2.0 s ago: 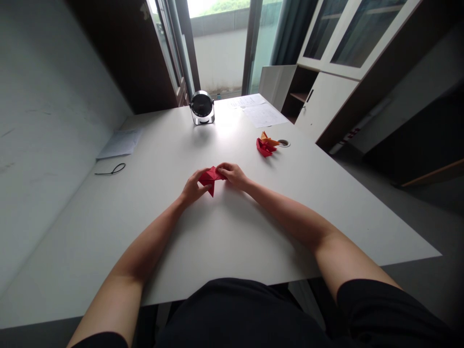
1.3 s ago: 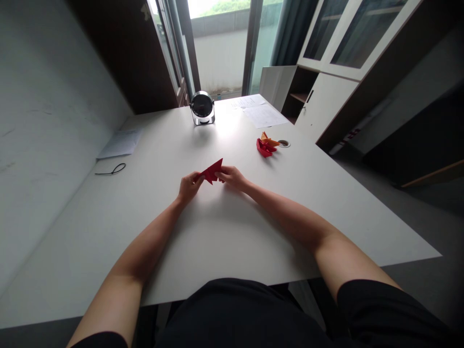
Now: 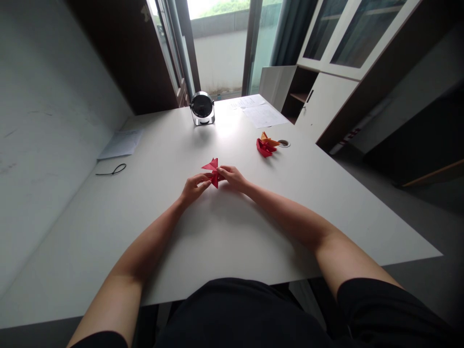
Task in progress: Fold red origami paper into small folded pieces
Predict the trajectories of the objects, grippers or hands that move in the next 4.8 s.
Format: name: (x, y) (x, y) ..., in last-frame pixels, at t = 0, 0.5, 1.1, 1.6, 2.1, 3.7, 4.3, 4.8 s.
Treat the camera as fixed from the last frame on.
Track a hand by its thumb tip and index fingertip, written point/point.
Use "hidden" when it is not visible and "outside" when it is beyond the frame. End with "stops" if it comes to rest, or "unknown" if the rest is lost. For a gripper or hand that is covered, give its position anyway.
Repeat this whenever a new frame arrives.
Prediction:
red origami paper: (213, 172) (213, 174) (212, 181) (214, 181) (213, 181) (210, 182) (211, 179) (209, 175)
left hand: (211, 182)/(211, 184) (211, 183)/(212, 183) (209, 179)/(212, 180) (210, 182)/(213, 181) (208, 180)/(206, 180) (207, 180)/(210, 174) stops
right hand: (217, 169)/(215, 175) (218, 170)/(216, 169) (214, 177)/(212, 175) (217, 179)/(212, 174) (215, 179)/(213, 178) (215, 177)/(213, 179) stops

